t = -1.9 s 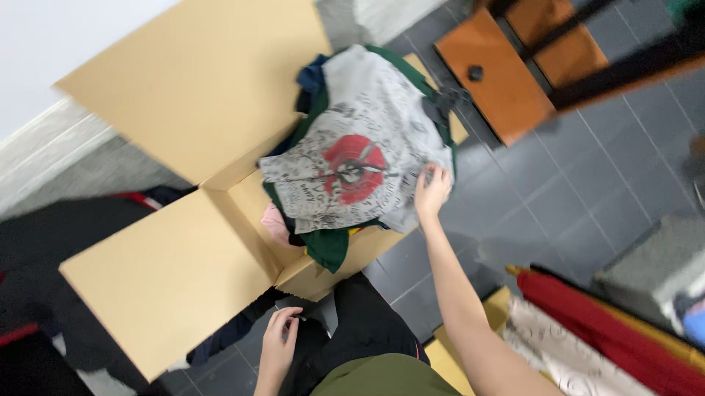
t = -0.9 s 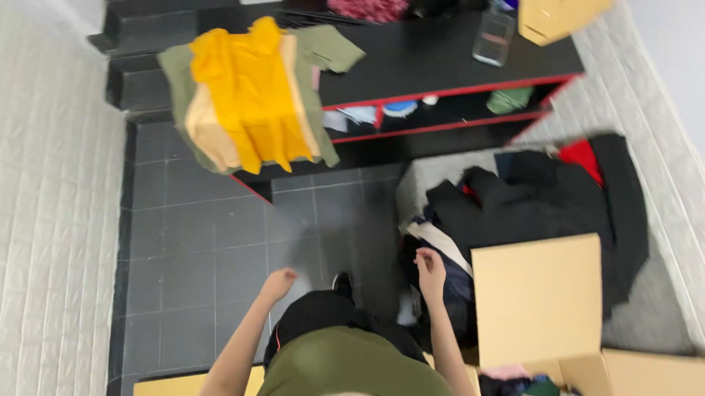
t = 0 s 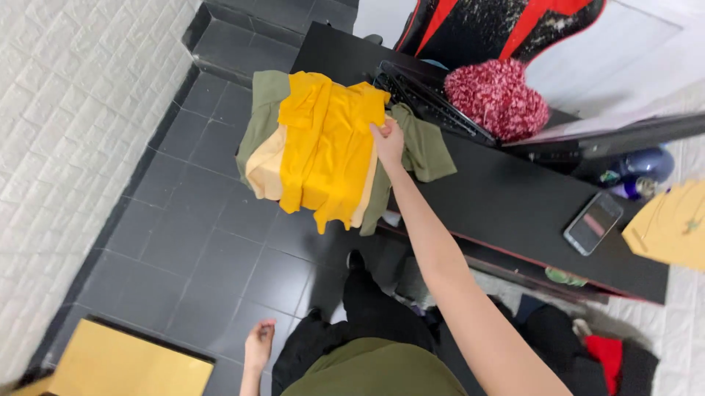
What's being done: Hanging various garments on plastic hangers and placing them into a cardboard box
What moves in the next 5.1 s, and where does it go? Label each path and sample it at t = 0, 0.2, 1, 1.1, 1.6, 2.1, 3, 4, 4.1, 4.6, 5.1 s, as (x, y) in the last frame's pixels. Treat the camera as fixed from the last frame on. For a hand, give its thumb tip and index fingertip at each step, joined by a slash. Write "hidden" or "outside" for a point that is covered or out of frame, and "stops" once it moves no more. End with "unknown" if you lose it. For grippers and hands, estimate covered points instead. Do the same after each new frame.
bright yellow t-shirt: (328, 148) (325, 151) (321, 181) (327, 191) (319, 235) (303, 244) (310, 254) (282, 272) (286, 277) (289, 268) (304, 230)
black plastic hanger: hidden hidden hidden hidden hidden hidden hidden hidden hidden (427, 65) (434, 50)
left hand: (273, 323)/(277, 320) (301, 271)/(299, 265) (368, 219)/(351, 197) (361, 238)/(346, 214) (301, 221)/(300, 209) (256, 250)/(243, 262) (275, 259)/(272, 259) (283, 238)/(283, 236) (285, 242)/(284, 240) (289, 231)/(291, 227) (298, 213)/(295, 206)
right hand: (371, 123)/(380, 122) (368, 109)/(373, 105) (353, 141)/(344, 156) (345, 145)/(346, 142) (332, 247)/(320, 222) (304, 218)/(302, 197) (355, 228)/(359, 219) (434, 138)/(420, 117) (436, 133)/(418, 116) (440, 108)/(432, 87) (406, 79)/(426, 47)

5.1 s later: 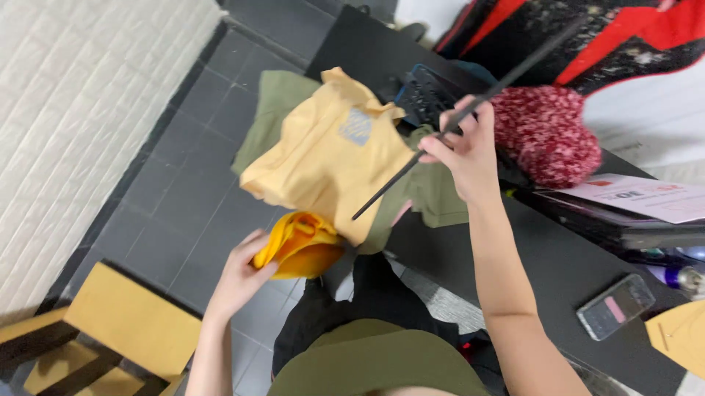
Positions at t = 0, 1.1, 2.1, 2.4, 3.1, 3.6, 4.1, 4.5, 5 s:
bright yellow t-shirt: (300, 244) outside outside outside outside outside outside outside outside
black plastic hanger: (468, 112) (343, 336) outside outside outside outside outside outside outside
left hand: (279, 263)/(276, 256) (284, 367)/(297, 346) outside outside outside outside outside outside outside
right hand: (426, 140)/(459, 104) (329, 354)/(345, 342) (424, 356)/(440, 356) outside/(483, 391) outside outside outside outside outside

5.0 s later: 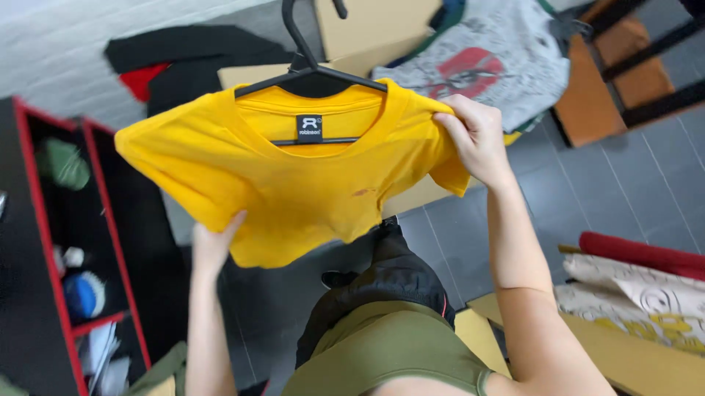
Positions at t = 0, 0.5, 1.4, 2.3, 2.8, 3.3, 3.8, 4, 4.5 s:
bright yellow t-shirt: (303, 176) outside (498, 31) (446, 53) hidden hidden hidden hidden hidden
black plastic hanger: (308, 77) outside (558, 24) hidden hidden hidden hidden hidden hidden
left hand: (243, 214)/(227, 202) (339, 34)/(323, 14) (416, 146)/(417, 143) (308, 278)/(308, 273) (319, 380)/(315, 374) outside outside outside outside
right hand: (437, 112)/(431, 113) (558, 44)/(547, 43) (551, 74)/(563, 62) (324, 168)/(321, 172) (177, 324)/(172, 329) outside outside outside outside

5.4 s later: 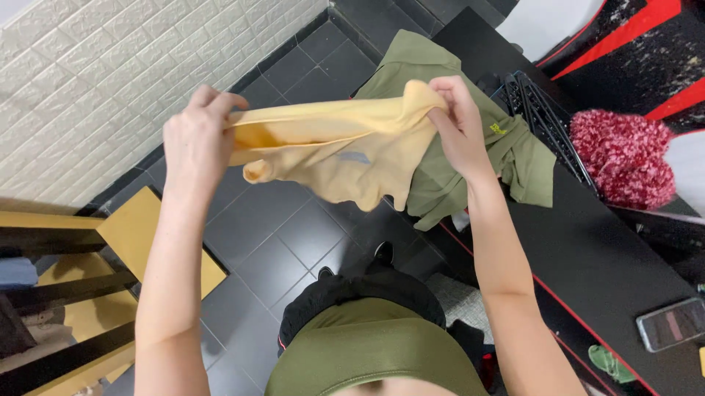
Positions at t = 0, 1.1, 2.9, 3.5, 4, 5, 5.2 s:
pale peach tank top: (336, 145) (320, 200) (362, 193) (402, 144) (412, 159) (418, 244) (440, 282)
black plastic hanger: hidden hidden (582, 79) (521, 129) (458, 161) (523, 280) (525, 291)
left hand: (223, 128)/(241, 110) (229, 175)/(237, 148) (366, 174)/(361, 170) (405, 129)/(410, 102) (416, 156)/(417, 135) (459, 249)/(500, 202) (470, 257)/(510, 219)
right hand: (430, 107)/(427, 90) (429, 215)/(455, 164) (562, 121)/(572, 92) (526, 125)/(555, 123) (441, 165)/(472, 154) (444, 287)/(429, 291) (478, 335)/(488, 354)

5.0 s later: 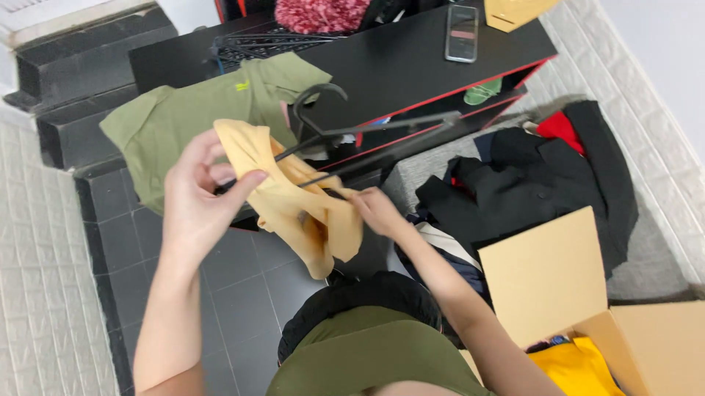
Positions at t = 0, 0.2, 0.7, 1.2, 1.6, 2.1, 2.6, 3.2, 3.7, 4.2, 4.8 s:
pale peach tank top: (297, 204) (337, 200) (386, 196) (421, 203) (435, 205) (482, 212) (465, 250) (485, 291) (559, 353) outside outside
black plastic hanger: (319, 137) (351, 138) (420, 164) (464, 168) (482, 173) (510, 196) (537, 225) (584, 291) outside outside outside
left hand: (269, 178)/(238, 125) (289, 171)/(265, 122) (336, 186)/(339, 168) (366, 185)/(383, 166) (385, 188)/(393, 175) (448, 203)/(458, 193) (475, 203)/(498, 198) (462, 206)/(448, 208) (540, 272)/(583, 221) (568, 332)/(567, 330) outside
right hand: (354, 196)/(355, 210) (405, 186)/(423, 185) (506, 136)/(507, 133) (568, 136)/(567, 124) (577, 141)/(566, 138) (661, 164)/(655, 166) (580, 272)/(602, 239) outside outside outside outside

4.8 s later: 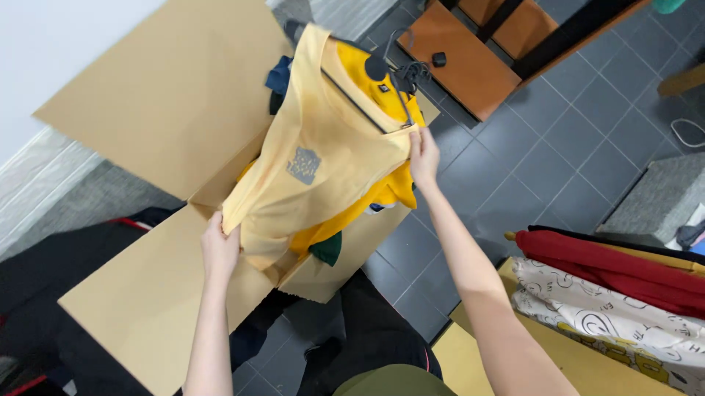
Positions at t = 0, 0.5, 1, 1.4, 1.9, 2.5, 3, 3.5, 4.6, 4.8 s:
pale peach tank top: (314, 160) (337, 145) (332, 151) (332, 151) (332, 151) hidden hidden hidden hidden hidden
black plastic hanger: (374, 68) (397, 74) (384, 80) hidden hidden hidden hidden hidden hidden hidden
left hand: (235, 220)/(232, 216) (300, 209)/(293, 197) (301, 317)/(304, 309) outside outside outside outside outside outside outside
right hand: (413, 131)/(409, 130) (423, 128)/(424, 128) (362, 169)/(363, 172) (248, 315)/(245, 316) outside outside outside outside outside outside

